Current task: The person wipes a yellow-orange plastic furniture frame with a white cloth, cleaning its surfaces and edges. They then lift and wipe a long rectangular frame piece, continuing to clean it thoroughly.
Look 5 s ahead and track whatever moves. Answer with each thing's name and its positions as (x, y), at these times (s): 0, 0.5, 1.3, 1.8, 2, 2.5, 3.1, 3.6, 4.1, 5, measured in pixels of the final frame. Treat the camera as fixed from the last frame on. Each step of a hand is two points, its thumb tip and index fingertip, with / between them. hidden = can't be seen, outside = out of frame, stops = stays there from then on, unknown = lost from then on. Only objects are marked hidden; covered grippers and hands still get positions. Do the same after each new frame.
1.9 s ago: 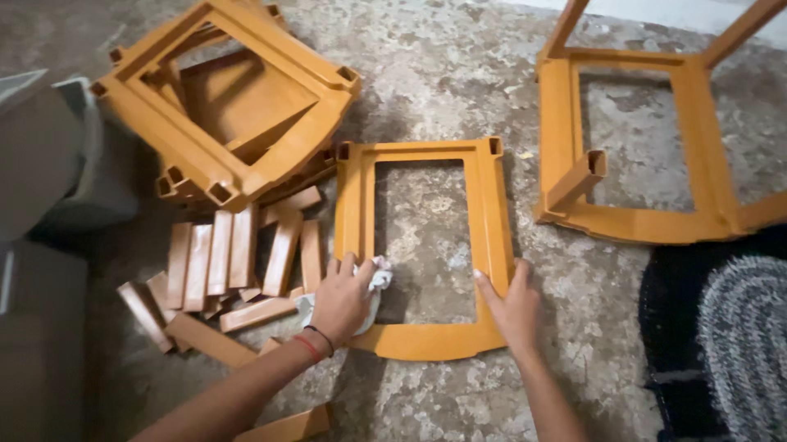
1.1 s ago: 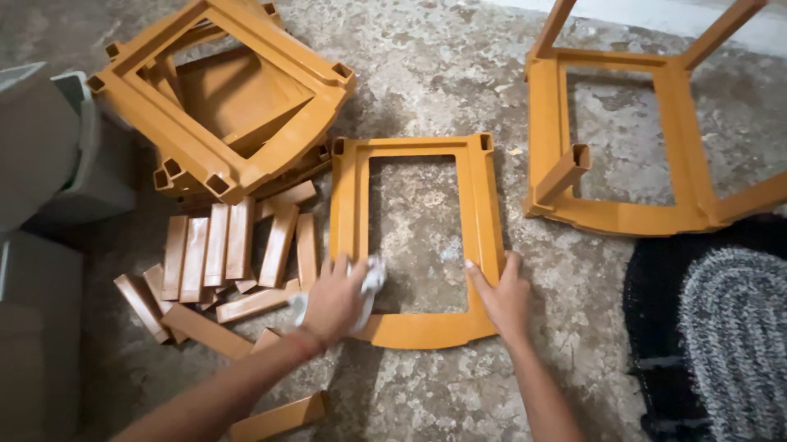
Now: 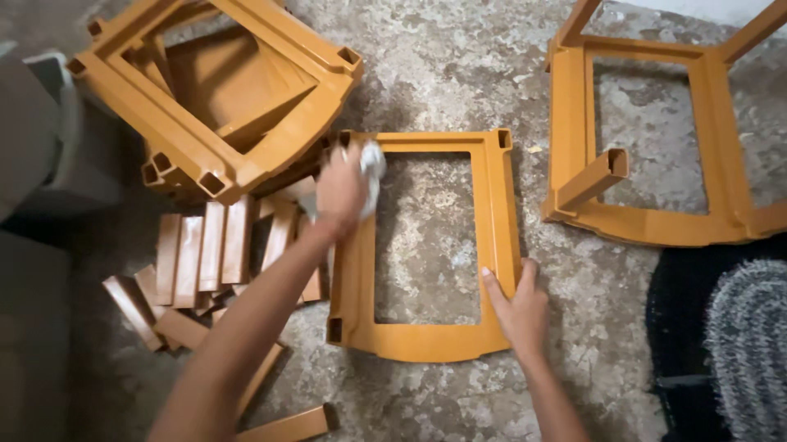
white cloth: (366, 174) (366, 185) (502, 228) (479, 182) (485, 253) (475, 188) (478, 185) (480, 197) (482, 274) (475, 207)
left hand: (366, 171)/(356, 153) (371, 179)/(366, 162) (508, 220)/(510, 207) (509, 163)/(513, 148) (506, 242)/(524, 220) (503, 163)/(510, 147) (519, 164)/(512, 151) (515, 179)/(513, 158) (515, 263)/(523, 242) (506, 182)/(509, 172)
right hand: (488, 271)/(519, 262) (489, 271)/(519, 261) (544, 272)/(520, 275) (544, 273)/(521, 276) (548, 273)/(522, 276) (545, 274)/(523, 276) (542, 271)/(520, 274) (542, 272)/(516, 281) (541, 270)/(524, 267) (538, 269)/(517, 276)

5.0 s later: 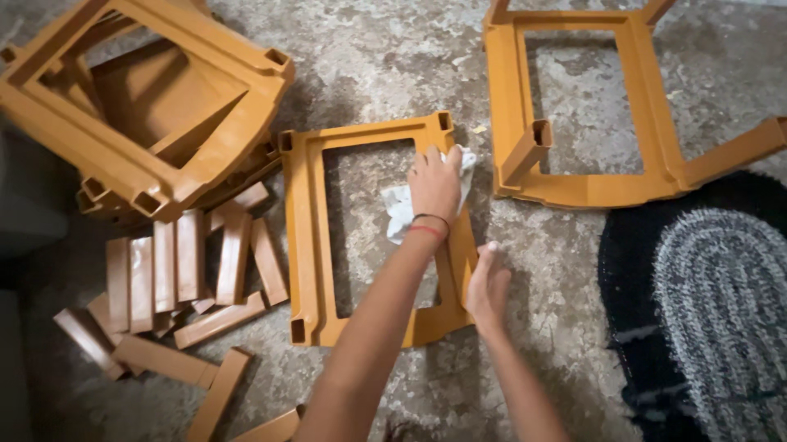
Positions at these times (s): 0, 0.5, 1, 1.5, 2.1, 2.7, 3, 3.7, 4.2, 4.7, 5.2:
white cloth: (425, 194) (426, 199) (437, 266) (432, 262) (434, 253) (434, 253) (427, 218) (422, 194) (432, 246) (426, 280) (434, 240)
left hand: (452, 165)/(454, 156) (446, 174)/(453, 149) (470, 253)/(471, 228) (470, 247)/(470, 222) (470, 233)/(470, 214) (468, 232)/(467, 211) (456, 195)/(458, 174) (447, 175)/(454, 152) (462, 224)/(461, 198) (470, 266)/(474, 242) (465, 221)/(466, 196)

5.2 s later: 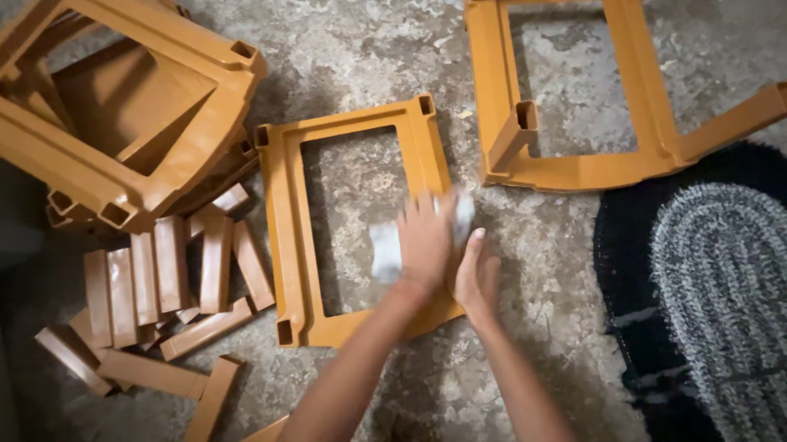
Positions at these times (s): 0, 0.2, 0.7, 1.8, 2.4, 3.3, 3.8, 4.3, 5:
white cloth: (419, 238) (420, 248) (418, 266) (404, 172) (402, 178) (417, 255) (401, 161) (368, 307) (349, 321)
left hand: (450, 216)/(450, 190) (450, 225)/(452, 205) (454, 248)/(455, 221) (440, 145)/(431, 126) (434, 156)/(433, 138) (447, 238)/(452, 215) (421, 127)/(426, 111) (391, 320)/(396, 297) (368, 335)/(380, 323)
right hand: (476, 233)/(464, 243) (477, 234)/(462, 236) (479, 236)/(464, 233) (479, 233)/(467, 240) (477, 235)/(463, 243) (486, 231)/(477, 231) (478, 232)/(468, 237) (440, 235)/(457, 242) (428, 238)/(458, 237)

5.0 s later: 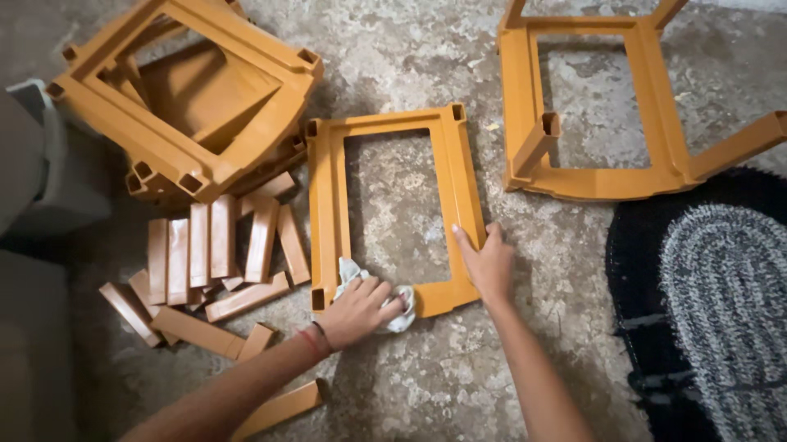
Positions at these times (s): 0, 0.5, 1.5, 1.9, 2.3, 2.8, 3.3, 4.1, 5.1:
white cloth: (379, 298) (434, 278) (332, 174) (335, 178) (337, 200) (334, 154) (336, 200) (340, 202) (376, 215)
yellow-orange plastic frame without legs: (395, 211) (397, 211) (395, 210) (395, 210) (394, 210) (392, 210) (393, 209) (393, 209) (428, 210)
left hand: (395, 313)/(407, 302) (452, 278)/(463, 268) (355, 191)/(326, 159) (349, 186)/(330, 158) (351, 205)/(333, 177) (347, 142)/(339, 128) (340, 202)/(336, 186) (344, 203)/(342, 184) (383, 217)/(378, 197)
right hand: (456, 230)/(482, 233) (455, 228)/(482, 232) (452, 232)/(486, 229) (451, 234)/(480, 234) (450, 233)/(480, 232) (450, 231)/(482, 227) (449, 231)/(478, 230) (451, 231)/(481, 231) (491, 240)/(522, 246)

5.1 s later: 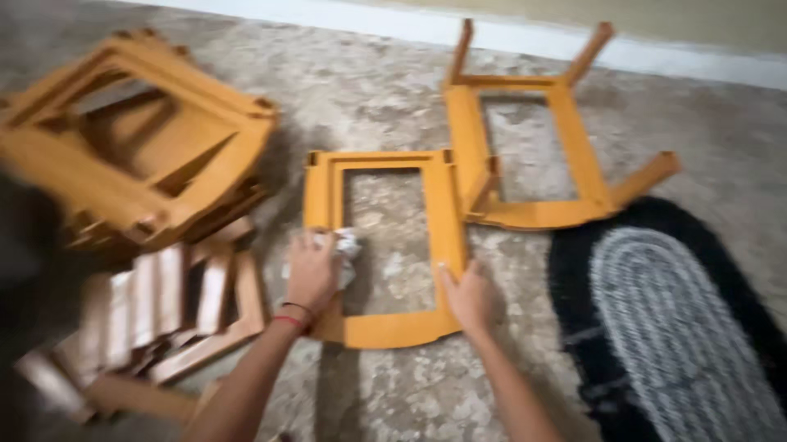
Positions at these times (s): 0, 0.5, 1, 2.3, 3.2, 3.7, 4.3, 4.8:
white cloth: (336, 254) (332, 226) (335, 210) (331, 254) (332, 193) (336, 254) (333, 233) (333, 181)
left hand: (343, 255)/(337, 237) (342, 228)/(334, 210) (345, 204)/(338, 192) (336, 256)/(329, 240) (335, 192)/(324, 179) (338, 257)/(332, 240) (337, 234)/(332, 219) (335, 181)/(329, 166)

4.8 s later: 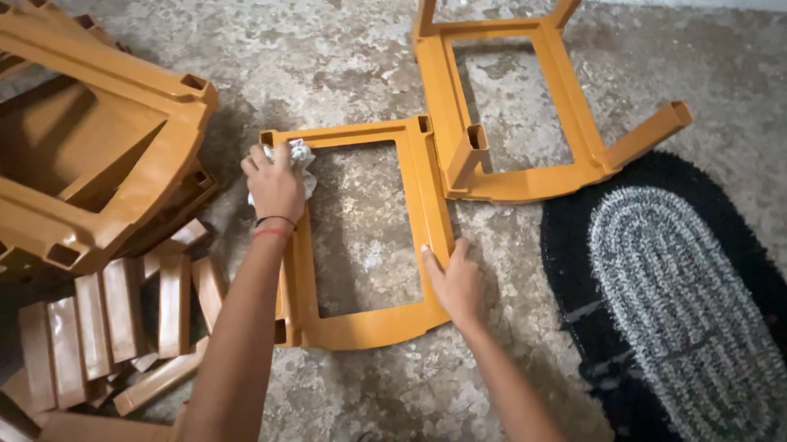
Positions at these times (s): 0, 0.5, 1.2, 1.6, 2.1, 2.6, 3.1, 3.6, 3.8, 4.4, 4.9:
white cloth: (293, 167) (298, 235) (299, 251) (396, 286) (385, 301) (355, 315) (293, 286) (278, 221) (289, 302) (287, 264) (301, 250)
left hand: (296, 166)/(286, 149) (298, 240)/(287, 217) (303, 253)/(293, 231) (394, 304)/(399, 274) (402, 317)/(410, 300) (366, 329)/(379, 312) (305, 302)/(301, 274) (289, 225)/(269, 201) (297, 309)/(293, 282) (293, 283)/(288, 252) (321, 236)/(306, 220)

